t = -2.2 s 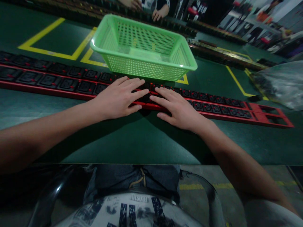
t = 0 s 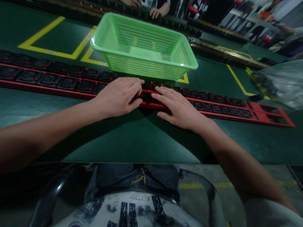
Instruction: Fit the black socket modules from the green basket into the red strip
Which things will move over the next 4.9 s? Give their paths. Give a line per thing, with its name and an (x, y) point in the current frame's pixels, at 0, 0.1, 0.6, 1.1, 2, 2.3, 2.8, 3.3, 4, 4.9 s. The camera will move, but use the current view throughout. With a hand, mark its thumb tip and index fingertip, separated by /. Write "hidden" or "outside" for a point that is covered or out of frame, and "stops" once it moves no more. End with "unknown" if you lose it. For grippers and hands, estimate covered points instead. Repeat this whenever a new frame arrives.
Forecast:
left hand: (140, 99)/(141, 97) (140, 99)/(140, 97) (140, 100)/(140, 97) (140, 99)/(140, 97) (141, 100)/(145, 95) (142, 102)/(149, 93) stops

